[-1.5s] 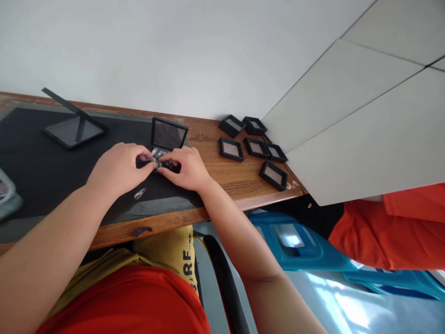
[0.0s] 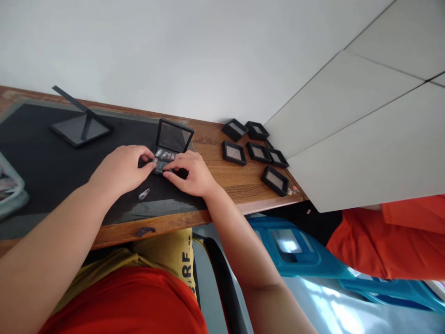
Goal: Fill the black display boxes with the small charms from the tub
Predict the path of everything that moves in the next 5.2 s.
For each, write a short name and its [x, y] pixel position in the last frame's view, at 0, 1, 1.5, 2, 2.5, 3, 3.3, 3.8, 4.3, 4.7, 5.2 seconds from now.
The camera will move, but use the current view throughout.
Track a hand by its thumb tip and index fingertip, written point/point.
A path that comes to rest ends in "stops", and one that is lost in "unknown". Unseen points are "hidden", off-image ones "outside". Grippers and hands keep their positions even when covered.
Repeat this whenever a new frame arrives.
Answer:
small silvery patterned charm: hidden hidden hidden hidden [175, 163] [172, 169] [173, 170] [175, 168] [187, 157] [177, 164] [177, 164]
right hand: [164, 172]/[164, 172] [182, 156]/[185, 163] [185, 154]/[186, 162] [179, 160]/[183, 161] [174, 167]/[170, 154] [174, 175]/[169, 166] [174, 177]/[170, 168] [175, 174]/[172, 166] [184, 161]/[183, 152] [178, 167]/[175, 160] [176, 169]/[176, 158]

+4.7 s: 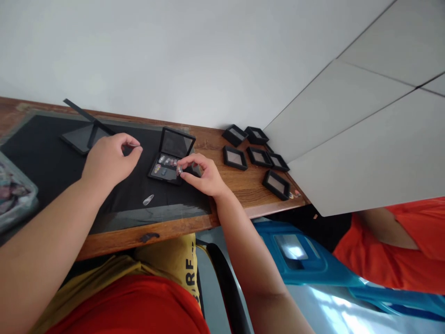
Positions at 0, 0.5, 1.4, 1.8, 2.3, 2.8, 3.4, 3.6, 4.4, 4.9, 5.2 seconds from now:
small silvery patterned charm: [180, 170] [180, 170] [173, 214] [176, 206] [174, 209] [176, 202] [175, 171] [174, 171] [169, 173] hidden hidden
small pink and white charm: hidden [132, 153] [132, 153] [132, 153] [132, 153] [132, 153] [132, 153] [132, 153] [133, 154] [171, 164] [175, 173]
left hand: [142, 147]/[139, 149] [176, 169]/[174, 167] [173, 216]/[175, 210] [176, 208]/[163, 211] [173, 211]/[179, 207] [175, 201]/[179, 197] [173, 173]/[176, 168] [173, 168]/[176, 156] [134, 152]/[132, 155] [166, 162]/[164, 166] [172, 166]/[168, 174]
right hand: [180, 173]/[177, 166] [179, 175]/[178, 164] [184, 167]/[183, 164] [185, 167]/[184, 166] [183, 169]/[182, 167] [185, 168]/[184, 165] [185, 167]/[184, 165] [186, 165]/[185, 163] [177, 173]/[179, 172] [177, 172]/[176, 163] [173, 180]/[172, 171]

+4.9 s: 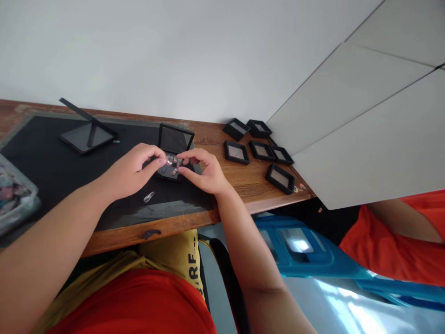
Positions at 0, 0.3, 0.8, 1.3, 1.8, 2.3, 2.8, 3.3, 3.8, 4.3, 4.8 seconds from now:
small pink and white charm: [169, 161] [174, 170] [174, 170] [174, 170] [177, 162] [170, 168] [174, 169] [174, 169] [175, 169] [179, 170] hidden
left hand: [164, 159]/[163, 163] [170, 163]/[167, 171] [174, 164]/[168, 172] [176, 173]/[170, 178] [168, 152]/[164, 161] [150, 140]/[144, 154] [153, 143]/[150, 153] [155, 144]/[153, 155] [155, 145]/[153, 156] [156, 147]/[154, 158] [154, 151]/[152, 150]
right hand: [176, 169]/[175, 160] [172, 177]/[171, 168] [171, 179]/[172, 169] [173, 171]/[172, 167] [172, 170]/[175, 161] [168, 172]/[172, 165] [172, 173]/[176, 166] [172, 172]/[172, 166] [172, 173]/[173, 166] [180, 169]/[181, 163] [192, 144]/[197, 146]

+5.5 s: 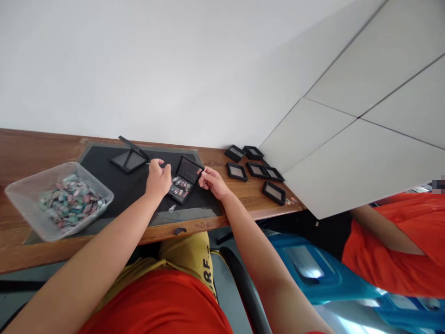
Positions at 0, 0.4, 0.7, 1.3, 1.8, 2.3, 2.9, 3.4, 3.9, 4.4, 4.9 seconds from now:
black hinged display box with charms: [183, 184] [190, 183] [193, 184] [190, 189] [190, 188] [190, 188] [195, 191] [198, 185] [198, 155] outside outside
left hand: [167, 165]/[164, 163] [173, 172]/[173, 171] [181, 179]/[178, 184] [187, 174]/[179, 184] [187, 193]/[180, 179] [188, 200]/[184, 176] [190, 204]/[190, 171] [195, 202]/[193, 170] [195, 171]/[171, 130] outside outside
right hand: [200, 172]/[200, 174] [205, 170]/[206, 169] [211, 162]/[207, 170] [198, 200]/[202, 199] [197, 202]/[200, 202] [198, 202]/[202, 185] [199, 204]/[205, 171] [204, 188]/[212, 167] unknown

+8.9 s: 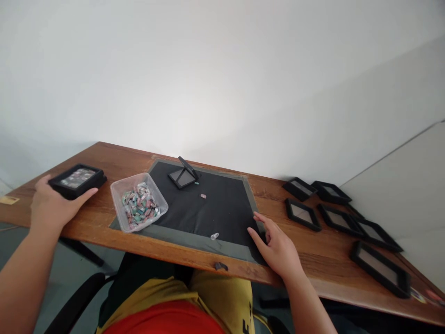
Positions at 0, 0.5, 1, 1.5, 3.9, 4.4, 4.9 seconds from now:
right hand: [251, 226]/[253, 214] [252, 227]/[253, 214] [252, 228]/[253, 214] [251, 227]/[253, 214] [253, 230]/[253, 218] [285, 222]/[311, 220] [282, 213]/[310, 208]

